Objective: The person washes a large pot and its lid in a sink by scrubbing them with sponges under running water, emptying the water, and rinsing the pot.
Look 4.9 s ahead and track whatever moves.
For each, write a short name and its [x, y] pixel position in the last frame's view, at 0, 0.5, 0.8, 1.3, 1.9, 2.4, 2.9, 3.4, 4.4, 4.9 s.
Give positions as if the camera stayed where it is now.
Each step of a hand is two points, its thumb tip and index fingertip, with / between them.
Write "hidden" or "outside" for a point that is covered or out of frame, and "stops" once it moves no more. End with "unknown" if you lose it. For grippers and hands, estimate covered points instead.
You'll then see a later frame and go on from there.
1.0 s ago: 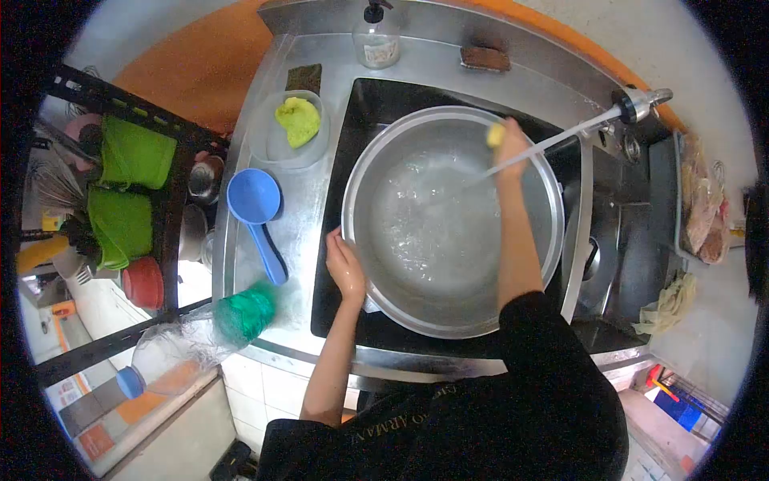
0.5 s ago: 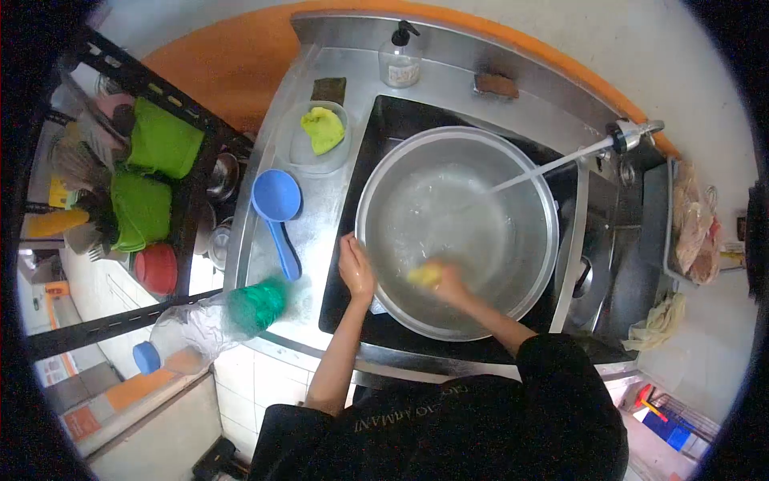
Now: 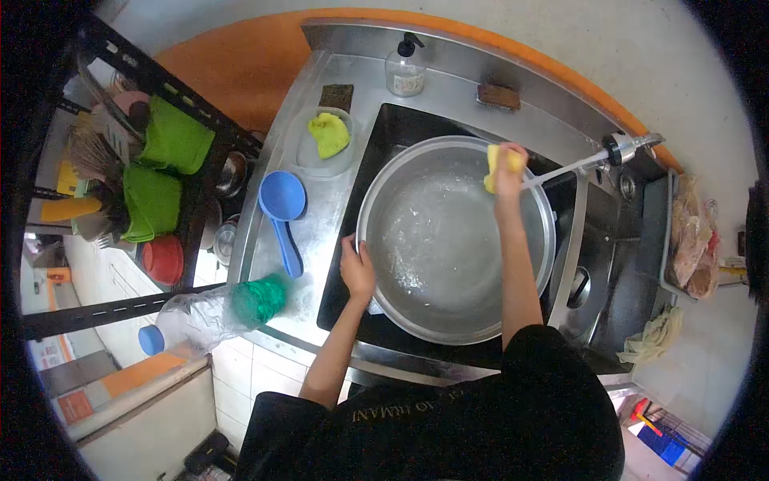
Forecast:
yellow rectangular sponge: [500, 167] [378, 222] [373, 238] [374, 253] [456, 183] [459, 238] [518, 205] [530, 237] [533, 123] [533, 123]
left hand: [363, 244]/[355, 239] [358, 238]/[357, 238] [358, 240]/[358, 240] [359, 238]/[358, 239] [362, 238]/[359, 239] [359, 238]/[358, 240] [359, 239]/[358, 239] [358, 238]/[356, 237] [460, 353]/[467, 330] [463, 349]/[468, 343]
right hand: [502, 153]/[496, 154] [375, 224]/[385, 217] [376, 241]/[373, 236] [376, 262]/[381, 245] [462, 186]/[460, 183] [471, 207]/[459, 208] [512, 213]/[509, 204] [530, 233]/[532, 222] [513, 303]/[519, 299] [528, 313]/[528, 307]

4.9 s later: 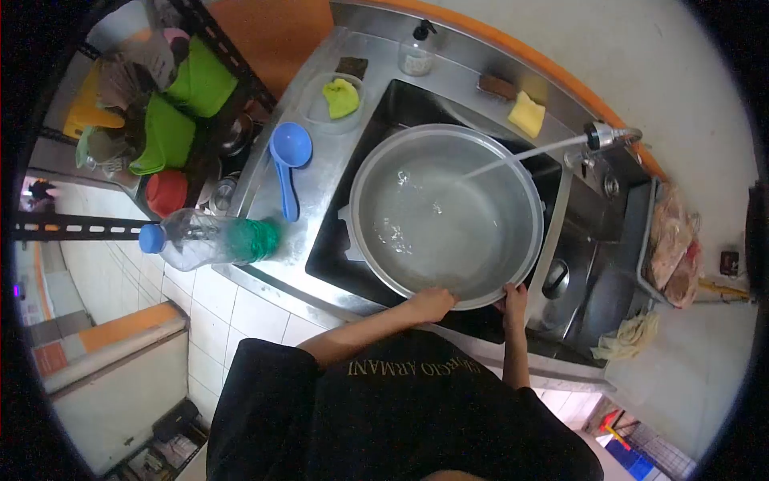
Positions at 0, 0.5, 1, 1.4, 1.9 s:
yellow rectangular sponge: [526, 114] [526, 114] [526, 114] [526, 114] [507, 134]
left hand: [442, 310]/[448, 305] [442, 307]/[454, 301] [444, 297]/[460, 287] [447, 289]/[462, 281] [451, 289]/[454, 285]
right hand: [506, 285]/[506, 280] [508, 284]/[508, 280] [526, 266]/[519, 272] [527, 156]/[531, 137] [502, 148]/[502, 129]

